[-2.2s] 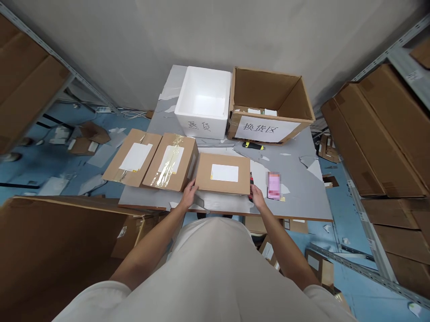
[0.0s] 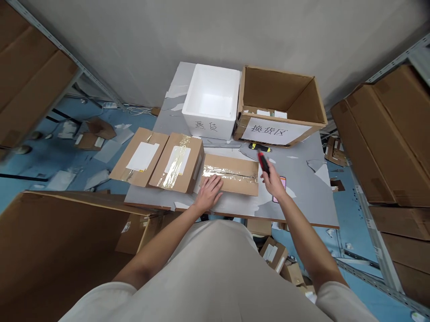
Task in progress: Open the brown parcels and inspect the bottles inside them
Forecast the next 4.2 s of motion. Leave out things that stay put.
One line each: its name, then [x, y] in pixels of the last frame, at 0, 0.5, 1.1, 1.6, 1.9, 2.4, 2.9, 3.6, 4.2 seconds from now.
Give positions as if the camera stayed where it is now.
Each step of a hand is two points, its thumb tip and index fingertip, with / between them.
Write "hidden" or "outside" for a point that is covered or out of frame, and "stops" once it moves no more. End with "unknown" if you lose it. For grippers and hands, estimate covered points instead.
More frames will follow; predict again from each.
red and black utility knife: [263, 164] [217, 171] [219, 171] [263, 178] [282, 185] [278, 189] [276, 187] [277, 194] [276, 201]
left hand: [221, 193]/[224, 182] [221, 191]/[224, 181] [221, 191]/[225, 181] [221, 191]/[224, 182] [221, 191]/[224, 182] [222, 193]/[220, 160] [220, 193]/[220, 159] [221, 191]/[220, 159] [213, 158]/[212, 150]
right hand: [257, 174]/[256, 160] [228, 175]/[216, 170] [230, 175]/[216, 171] [271, 180]/[254, 177] [295, 190]/[276, 183] [275, 193]/[273, 184] [275, 193]/[272, 185] [276, 201]/[270, 193] [268, 202]/[267, 199]

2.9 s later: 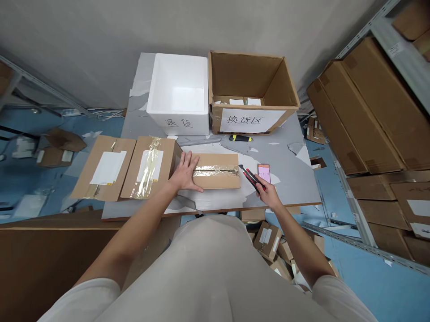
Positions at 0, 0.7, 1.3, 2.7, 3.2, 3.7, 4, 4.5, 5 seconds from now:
red and black utility knife: [252, 180] [254, 187] [251, 190] [240, 201] [254, 176] [252, 164] [253, 180] [255, 179] [257, 192]
left hand: [202, 192]/[197, 157] [203, 191]/[197, 157] [188, 158]/[187, 149] [206, 147]/[206, 139] [190, 163]/[190, 160] [192, 180]/[188, 165] [207, 190]/[198, 161] stops
right hand: [256, 183]/[254, 175] [258, 191]/[253, 184] [250, 194]/[250, 190] [238, 202]/[239, 198] [251, 178]/[253, 175] [249, 170]/[251, 165] [254, 187]/[255, 173] [256, 188]/[254, 172] [260, 199]/[254, 186]

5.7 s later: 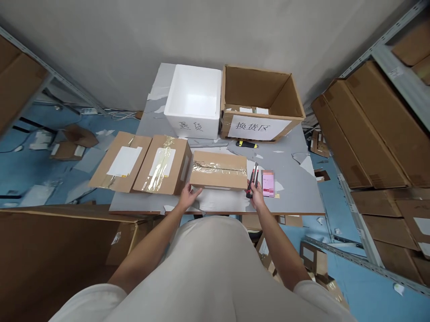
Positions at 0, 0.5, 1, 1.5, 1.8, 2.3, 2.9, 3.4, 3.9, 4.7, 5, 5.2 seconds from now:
brown taped parcel with white labels: [219, 171] [221, 180] [221, 171] [221, 171] [222, 174] [222, 169] [221, 170] [222, 169] stops
red and black utility knife: [253, 181] [254, 176] [253, 176] [250, 187] [260, 175] [256, 166] [212, 164] [224, 165] [263, 170] [262, 183] [263, 185] [265, 189]
left hand: [202, 188]/[194, 177] [196, 176]/[196, 174] [194, 174]/[198, 173] [199, 189]/[199, 185] [199, 184]/[194, 174] [210, 185]/[211, 177] [212, 185]/[214, 176] [212, 184]/[215, 177] [213, 184]/[215, 177] [214, 188]/[211, 157] stops
right hand: [251, 184]/[251, 181] [253, 179]/[253, 176] [252, 179]/[252, 176] [249, 189]/[249, 186] [257, 179]/[258, 175] [254, 171]/[255, 165] [219, 169]/[206, 163] [234, 169]/[221, 165] [276, 175]/[264, 170] [262, 186]/[262, 175] [265, 190]/[262, 178] [268, 195]/[263, 184]

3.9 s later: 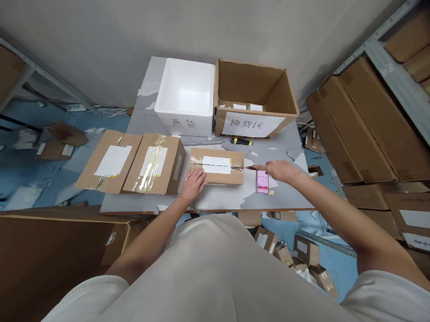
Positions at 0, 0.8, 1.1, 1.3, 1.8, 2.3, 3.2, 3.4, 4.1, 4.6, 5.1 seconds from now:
red and black utility knife: [257, 167] [256, 180] [257, 181] [258, 186] [265, 194] [250, 187] [246, 184] [239, 199] [249, 157] [255, 176] [257, 176]
left hand: [206, 182]/[209, 175] [208, 185]/[204, 155] [209, 185]/[205, 154] [209, 185]/[206, 154] [209, 185]/[205, 154] [193, 152]/[195, 147] [199, 155]/[199, 150] [206, 146]/[208, 141] [191, 184]/[187, 184] [215, 186]/[208, 164] [215, 185]/[207, 164]
right hand: [270, 172]/[258, 167] [256, 183]/[256, 172] [259, 186]/[256, 175] [261, 192]/[257, 180] [268, 199]/[264, 187] [250, 187]/[249, 185] [246, 183]/[246, 183] [240, 198]/[239, 197] [249, 156]/[249, 157] [256, 182]/[257, 172] [261, 183]/[257, 172]

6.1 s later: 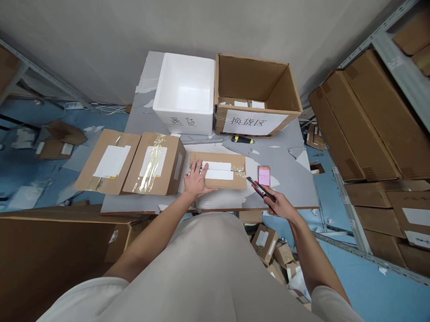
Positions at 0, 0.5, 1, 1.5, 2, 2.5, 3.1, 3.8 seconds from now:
red and black utility knife: [261, 191] [263, 199] [259, 175] [247, 178] [246, 190] stops
left hand: [216, 187]/[208, 165] [216, 188]/[208, 164] [207, 183]/[206, 170] [202, 192]/[204, 179] [193, 189]/[206, 181] [195, 190]/[206, 182] [201, 161]/[203, 155] [211, 181]/[214, 177]
right hand: [263, 201]/[260, 188] [268, 204]/[265, 191] [257, 181]/[260, 171] [244, 187]/[248, 178] [231, 172]/[230, 158] [239, 143]/[239, 144] [225, 186]/[229, 176] [234, 182]/[225, 178]

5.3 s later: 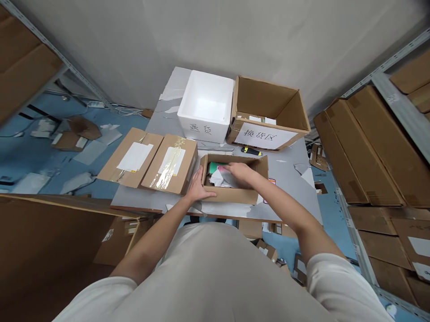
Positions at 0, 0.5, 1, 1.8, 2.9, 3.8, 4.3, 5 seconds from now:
brown taped parcel with white labels: [231, 180] [235, 179] [234, 178] [231, 179] [234, 161] stops
green and white bottle carton: [222, 173] [226, 173] [226, 173] [233, 171] [238, 190] [218, 192] [221, 192] [215, 195]
left hand: [216, 195]/[203, 165] [215, 194]/[203, 166] [216, 194]/[204, 167] [216, 196]/[208, 171] [218, 175]/[212, 155] [215, 195]/[204, 181] [220, 200]/[219, 182] [218, 204]/[207, 182]
right hand: [233, 172]/[227, 170] [240, 169]/[241, 167] [240, 177]/[238, 169] [233, 182]/[232, 167] [247, 204]/[243, 185] [223, 208]/[222, 194] [237, 195]/[238, 180] [222, 193]/[220, 190]

